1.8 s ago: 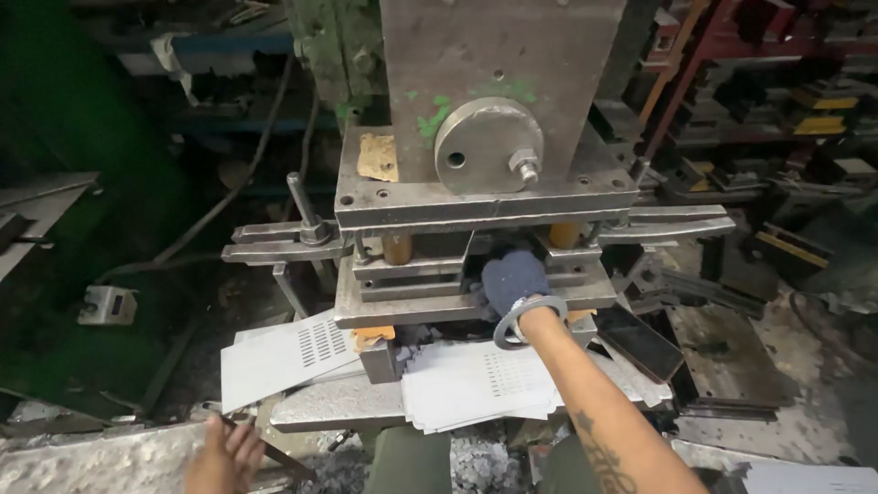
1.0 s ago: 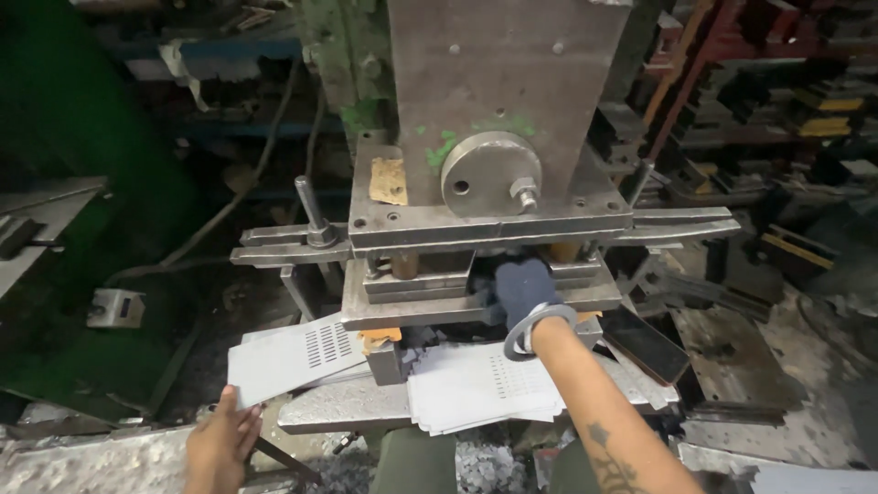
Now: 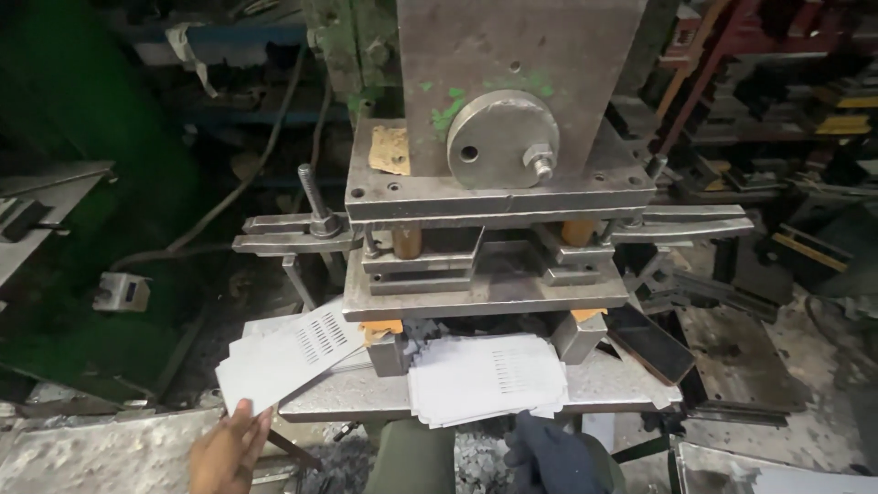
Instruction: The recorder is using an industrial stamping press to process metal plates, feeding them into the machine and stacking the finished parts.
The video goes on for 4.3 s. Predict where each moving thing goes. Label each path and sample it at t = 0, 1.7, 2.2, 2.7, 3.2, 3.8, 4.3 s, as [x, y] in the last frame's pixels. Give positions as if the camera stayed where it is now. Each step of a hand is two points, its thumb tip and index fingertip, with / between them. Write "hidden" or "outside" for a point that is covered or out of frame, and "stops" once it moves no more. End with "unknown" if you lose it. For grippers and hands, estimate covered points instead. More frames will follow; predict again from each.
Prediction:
slotted metal plate: [291, 357] hidden hidden [494, 318] [483, 378] stops
slotted metal plate: hidden [289, 368] [289, 367] [239, 403] [476, 311] hidden hidden
right hand: [526, 418]/[518, 442] [505, 266]/[499, 286] [506, 260]/[496, 262] [521, 345]/[500, 371] [504, 369]/[490, 372] [513, 257]/[515, 269] [504, 268]/[507, 276]

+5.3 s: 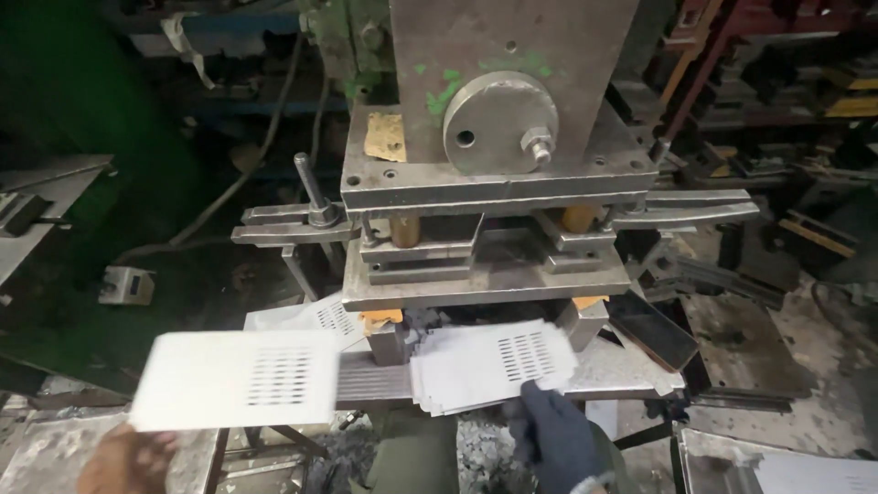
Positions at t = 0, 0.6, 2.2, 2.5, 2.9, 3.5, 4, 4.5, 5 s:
slotted metal plate: [239, 380] [514, 238] [505, 336] [481, 373] [481, 373] [481, 373] [481, 373] [481, 373] hidden
slotted metal plate: [310, 318] [310, 318] [247, 395] [427, 341] hidden hidden hidden [484, 299] [520, 375]
slotted metal plate: hidden hidden [304, 338] [304, 338] [304, 338] [304, 338] [290, 345] [260, 380] [432, 345]
left hand: [137, 428]/[151, 417] [405, 300]/[431, 299] [172, 471]/[185, 461] [316, 375]/[329, 368] [401, 318]/[420, 313] [227, 373]/[213, 384] [218, 380]/[229, 386] [187, 434]/[204, 425] [321, 369]/[340, 367]
right hand: [532, 388]/[517, 411] [502, 254]/[496, 266] [515, 382]/[509, 390] [525, 396]/[512, 427] [505, 258]/[508, 274] [507, 252]/[510, 266] [509, 265]/[511, 278] [509, 334]/[505, 354] [511, 399]/[504, 410]

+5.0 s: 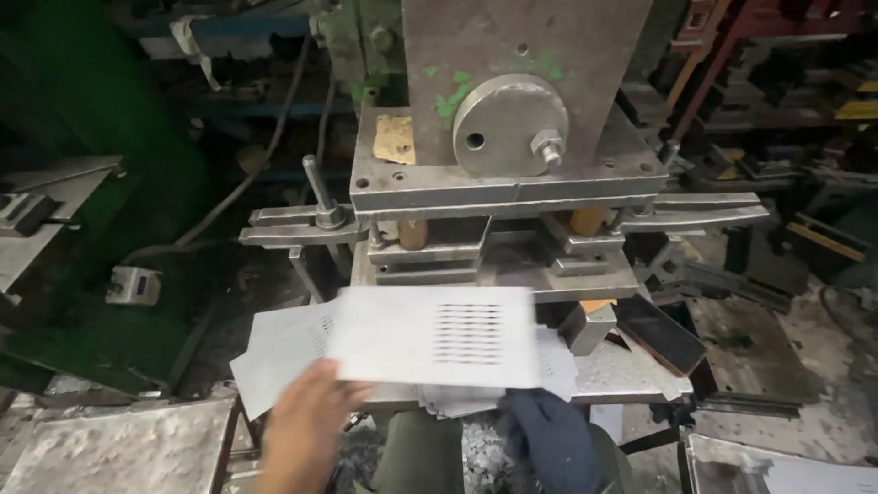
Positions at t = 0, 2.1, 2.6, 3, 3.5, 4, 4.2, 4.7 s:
slotted metal plate: [436, 336] hidden hidden hidden [505, 358] stops
slotted metal plate: [285, 357] [285, 357] [285, 357] [308, 352] [340, 337] [550, 249] [556, 265] [538, 248]
right hand: [513, 397]/[507, 407] [515, 262]/[520, 273] [513, 270]/[517, 274] [504, 246]/[510, 255] [532, 393]/[518, 416] [500, 262]/[480, 282] [530, 273]/[507, 279] [543, 276]/[521, 284]

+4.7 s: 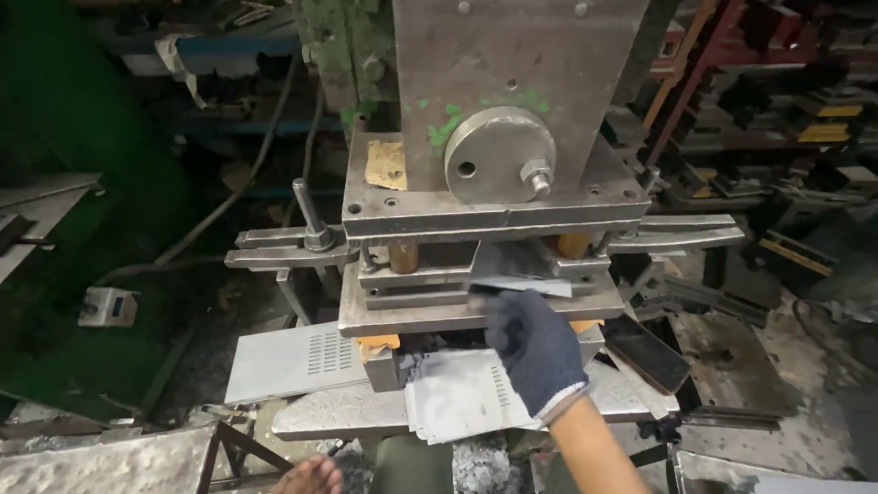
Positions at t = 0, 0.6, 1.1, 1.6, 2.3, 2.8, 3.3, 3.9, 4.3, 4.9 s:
slotted metal plate: [519, 269] hidden hidden hidden [494, 326] [478, 388] [478, 388] [478, 388] [478, 388] hidden
slotted metal plate: [294, 362] [294, 362] [293, 362] [283, 370] [234, 415] [450, 330] hidden hidden hidden [488, 377]
slotted metal plate: hidden hidden hidden hidden [286, 364] [286, 364] [286, 364] [286, 364] [288, 370] [336, 374]
left hand: [305, 462]/[323, 454] [297, 458]/[312, 453] [234, 386]/[220, 398] [204, 410]/[210, 419] [176, 449]/[181, 453] [337, 369]/[353, 367] [365, 393]/[385, 389] [221, 452]/[247, 457] [219, 432]/[235, 428] [227, 434]/[251, 423]
right hand: [525, 295]/[504, 302] [511, 289]/[513, 292] [495, 280]/[501, 291] [495, 278]/[500, 286] [519, 357]/[506, 380] [481, 405]/[470, 408] [492, 275]/[494, 284] [496, 276]/[497, 294] [498, 283]/[492, 281] [512, 409]/[495, 431]

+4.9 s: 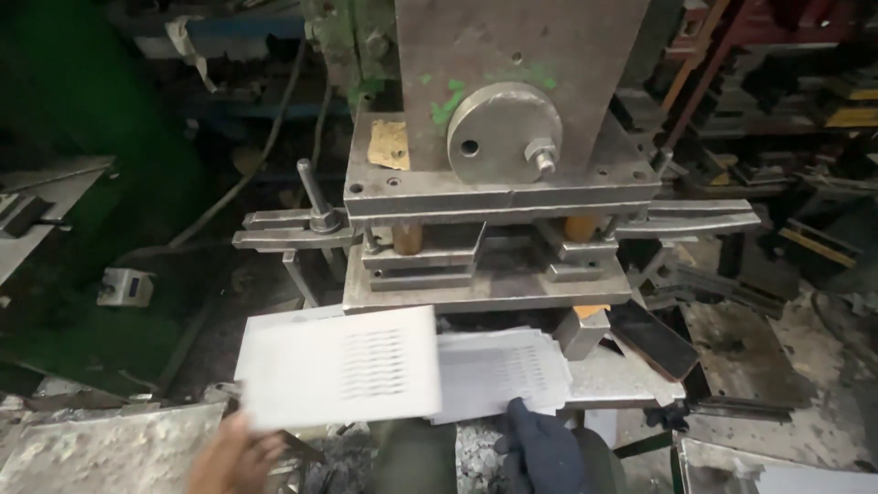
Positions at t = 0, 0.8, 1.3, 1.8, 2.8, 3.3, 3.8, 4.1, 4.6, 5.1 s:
slotted metal plate: [340, 368] hidden hidden hidden [487, 376] [487, 376] [487, 376] [487, 376] hidden hidden
slotted metal plate with spots: hidden [302, 347] [297, 350] [286, 365] [520, 251] hidden hidden hidden [498, 369] [486, 379]
slotted metal plate: hidden hidden hidden hidden [307, 345] [307, 345] [300, 347] [278, 370] [290, 376] [504, 261]
left hand: [234, 423]/[258, 412] [321, 366]/[335, 367] [233, 376]/[235, 384] [218, 427]/[220, 418] [410, 306]/[432, 305] [256, 379]/[254, 376] [221, 379]/[231, 384] [197, 428]/[208, 428] [195, 436]/[213, 426] [406, 297]/[428, 296]
right hand: [518, 404]/[500, 426] [514, 258]/[511, 271] [502, 263]/[505, 278] [511, 251]/[504, 239] [507, 278]/[495, 286] [513, 258]/[515, 271] [511, 266]/[515, 281] [492, 259]/[499, 275] [533, 397]/[521, 414] [503, 287]/[489, 298]

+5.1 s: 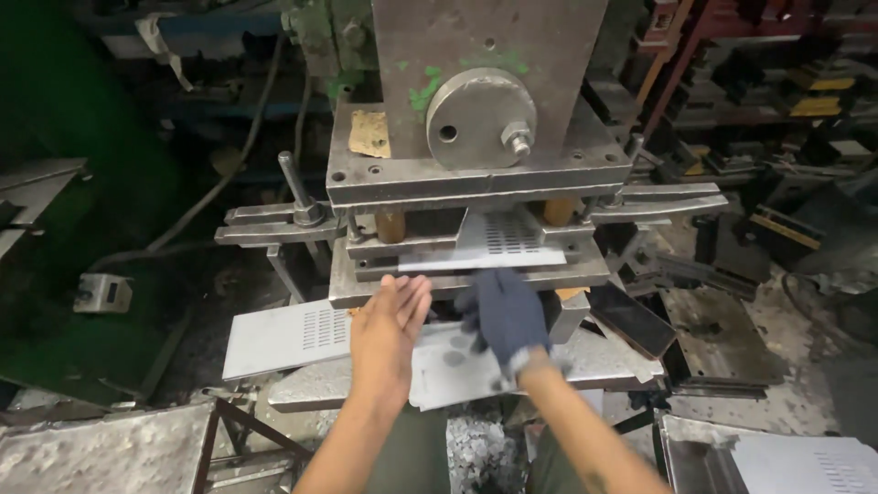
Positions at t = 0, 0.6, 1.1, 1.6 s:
slotted metal plate: [291, 338] [291, 338] [291, 338] [269, 343]
left hand: [387, 285]/[409, 285] [215, 367]/[216, 364] [212, 372]/[221, 379] [212, 373]/[220, 384]
right hand: [483, 273]/[470, 285] [489, 252]/[491, 265] stops

